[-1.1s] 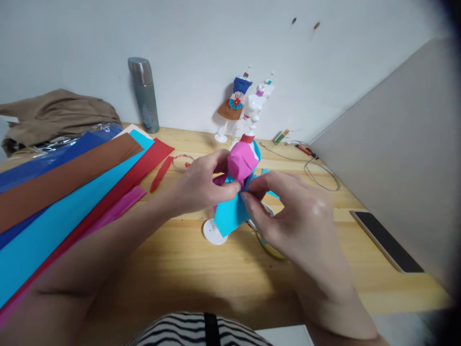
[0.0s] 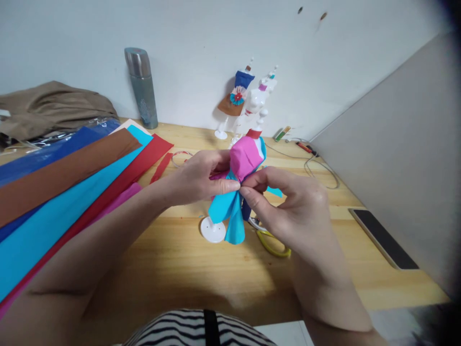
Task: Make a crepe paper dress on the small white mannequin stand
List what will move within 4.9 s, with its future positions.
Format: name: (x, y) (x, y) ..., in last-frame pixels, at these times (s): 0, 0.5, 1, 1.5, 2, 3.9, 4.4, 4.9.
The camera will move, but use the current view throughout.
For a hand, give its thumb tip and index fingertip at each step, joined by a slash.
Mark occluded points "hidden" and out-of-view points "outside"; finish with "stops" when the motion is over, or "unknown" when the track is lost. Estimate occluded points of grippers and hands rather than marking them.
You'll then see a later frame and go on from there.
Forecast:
small white mannequin with pink and turquoise paper dress: (238, 184) (236, 182) (229, 180) (224, 172) (212, 172) hidden (167, 215) (167, 215)
left hand: (241, 190)/(245, 179) (249, 185)/(242, 182) (247, 177)/(242, 172) (232, 161)/(238, 159) (217, 154)/(222, 163) unknown
right hand: (245, 186)/(246, 197) (239, 180)/(255, 196) (231, 177)/(256, 196) (247, 176)/(254, 186) (254, 170)/(256, 179) (203, 203)/(198, 214) (192, 217)/(184, 219) (191, 227)/(191, 239)

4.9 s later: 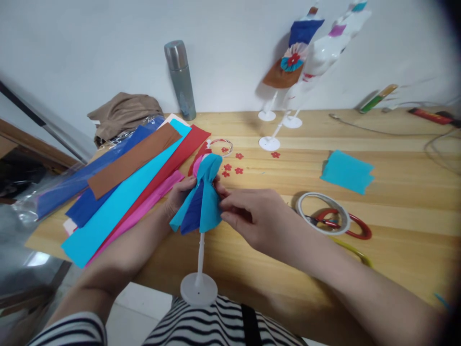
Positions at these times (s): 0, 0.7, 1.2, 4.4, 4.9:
right hand: (224, 213)/(224, 224) (230, 199)/(218, 200) (229, 207)/(224, 216) (238, 208)/(239, 210) (238, 209)/(231, 215)

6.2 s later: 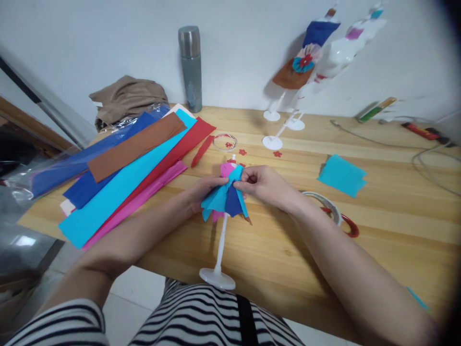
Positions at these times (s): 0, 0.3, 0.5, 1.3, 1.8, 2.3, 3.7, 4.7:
small white mannequin with pink and turquoise paper dress: (228, 195) (226, 192) (226, 192) (229, 191) (270, 173) (267, 173) (267, 160) (270, 161)
left hand: (231, 179)/(243, 187) (229, 177)/(240, 181) (229, 176)/(242, 181) (230, 173)/(244, 176) (283, 172)/(295, 164) (284, 170)/(303, 128) (266, 150)/(264, 144) (265, 153)/(267, 143)
right hand: (231, 185)/(244, 190) (227, 182)/(241, 186) (226, 183)/(240, 190) (228, 182)/(241, 186) (266, 170)/(286, 169) (264, 173)/(273, 159) (262, 154)/(260, 141) (265, 155)/(266, 141)

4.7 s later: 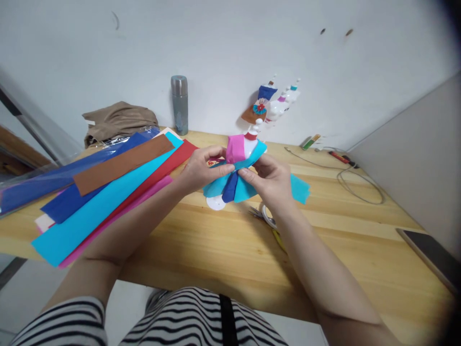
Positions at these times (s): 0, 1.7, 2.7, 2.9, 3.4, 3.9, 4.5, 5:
small white mannequin with pink and turquoise paper dress: (238, 173) (218, 197) (217, 205) (217, 204) (221, 201) stops
narrow red crepe paper strip: hidden hidden (192, 162) (186, 166) (240, 162) (244, 162) (236, 153) (241, 151)
left hand: (236, 168)/(237, 162) (219, 188)/(211, 197) (190, 170)/(186, 174) (184, 172)/(183, 174) (227, 177)/(222, 174) (230, 168)/(225, 168) (219, 153)/(222, 149) (221, 152)/(220, 151)
right hand: (235, 170)/(236, 160) (216, 189)/(225, 196) (227, 188)/(235, 197) (226, 187)/(231, 196) (232, 162)/(229, 166) (240, 160)/(244, 163) (254, 155)/(256, 153) (261, 157)/(264, 155)

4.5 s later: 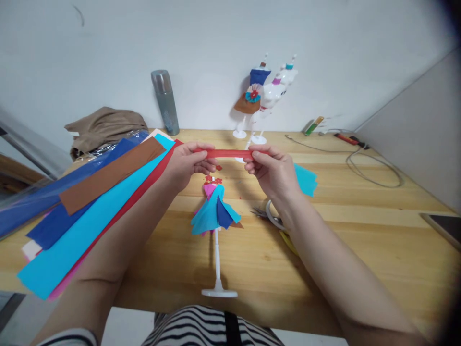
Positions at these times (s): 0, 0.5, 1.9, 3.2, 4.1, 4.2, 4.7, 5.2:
narrow red crepe paper strip: (227, 153) (231, 152) (230, 177) (226, 169) (235, 175) (235, 175) (229, 181) (228, 177)
left hand: (210, 154)/(213, 149) (209, 154)/(208, 152) (233, 177)/(225, 192) (211, 175)/(203, 184) (222, 179)/(213, 188) (221, 178)/(213, 188) (223, 183)/(217, 192) (212, 185)/(211, 190)
right hand: (249, 152)/(251, 149) (257, 154)/(260, 152) (227, 168)/(239, 176) (238, 167)/(253, 173) (244, 168)/(258, 178) (249, 164)/(259, 174) (228, 177)/(244, 187) (240, 168)/(255, 179)

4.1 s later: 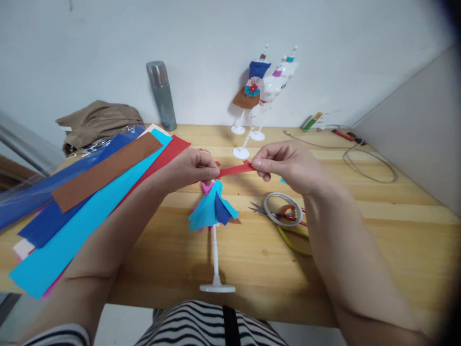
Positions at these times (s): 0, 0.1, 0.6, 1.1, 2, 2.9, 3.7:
left hand: (220, 174)/(211, 184) (220, 174)/(211, 184) (221, 179)/(215, 187) (210, 181)/(209, 186) (205, 180)/(201, 182) (223, 182)/(232, 164) (226, 189)/(218, 188)
right hand: (243, 163)/(257, 173) (248, 158)/(258, 170) (226, 172)/(243, 183) (239, 162)/(254, 174) (241, 167)/(254, 175) (234, 176)/(248, 181) (249, 155)/(259, 166)

